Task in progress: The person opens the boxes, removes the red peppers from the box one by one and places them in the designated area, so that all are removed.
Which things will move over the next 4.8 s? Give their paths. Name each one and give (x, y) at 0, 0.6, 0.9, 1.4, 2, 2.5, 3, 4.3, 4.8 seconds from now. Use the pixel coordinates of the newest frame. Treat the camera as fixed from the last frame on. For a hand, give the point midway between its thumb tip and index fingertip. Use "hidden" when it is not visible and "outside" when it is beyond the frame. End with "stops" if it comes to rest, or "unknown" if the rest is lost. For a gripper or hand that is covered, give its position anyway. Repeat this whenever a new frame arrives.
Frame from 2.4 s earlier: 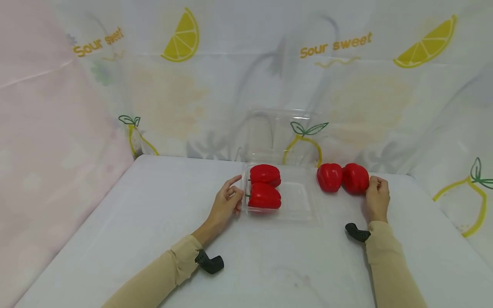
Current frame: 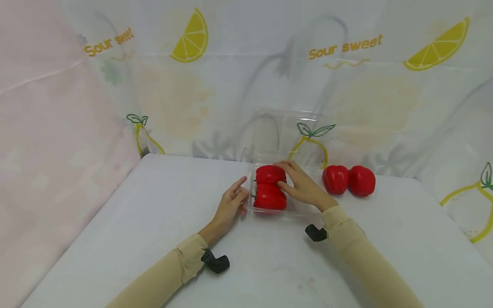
red bell pepper: (270, 176) (270, 176) (270, 176) (271, 175) (276, 171) (279, 171) (286, 170) (313, 175) (320, 181)
right hand: (272, 176) (268, 178) (267, 179) (268, 176) (274, 172) (279, 171) (286, 170) (313, 176) (319, 180)

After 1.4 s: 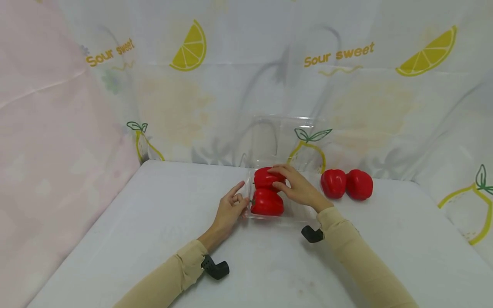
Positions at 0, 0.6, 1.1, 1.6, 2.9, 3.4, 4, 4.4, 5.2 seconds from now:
red bell pepper: (270, 179) (274, 175) (277, 175) (284, 174) (310, 179) (317, 184) (331, 187) (339, 189) (344, 198)
right hand: (267, 181) (272, 176) (277, 176) (284, 174) (311, 180) (316, 184) (329, 183) (336, 184) (344, 195)

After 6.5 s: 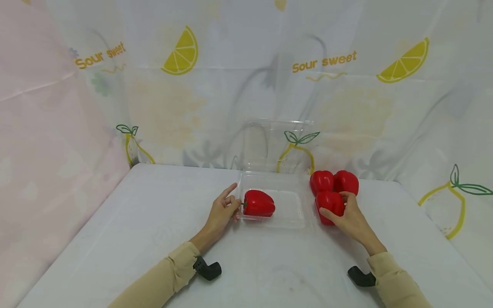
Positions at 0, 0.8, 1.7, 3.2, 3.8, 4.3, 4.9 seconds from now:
right hand: (327, 203) (328, 200) (331, 196) (280, 206) (267, 205) (258, 201) (251, 202)

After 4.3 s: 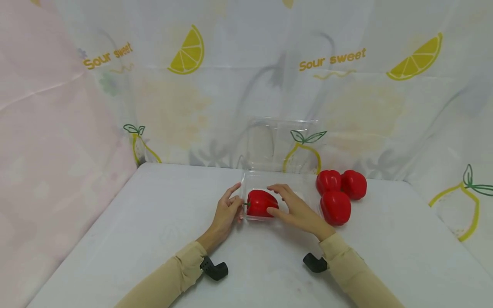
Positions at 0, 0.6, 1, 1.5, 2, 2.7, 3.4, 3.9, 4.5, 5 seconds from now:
red bell pepper: (262, 204) (262, 204) (263, 204) (266, 202) (275, 199) (287, 197) (302, 195) (316, 192) (330, 189) (349, 188)
right hand: (264, 201) (257, 202) (257, 203) (260, 201) (270, 198) (282, 197) (297, 194) (312, 191) (327, 186) (346, 182)

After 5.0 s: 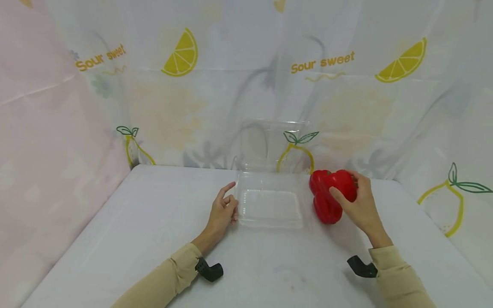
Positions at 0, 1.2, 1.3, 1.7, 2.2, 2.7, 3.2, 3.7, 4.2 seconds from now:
red bell pepper: (340, 187) (358, 196) (359, 197) (360, 202) (359, 204) (358, 206) stops
right hand: (337, 181) (358, 188) (359, 189) (359, 194) (358, 196) (357, 197) stops

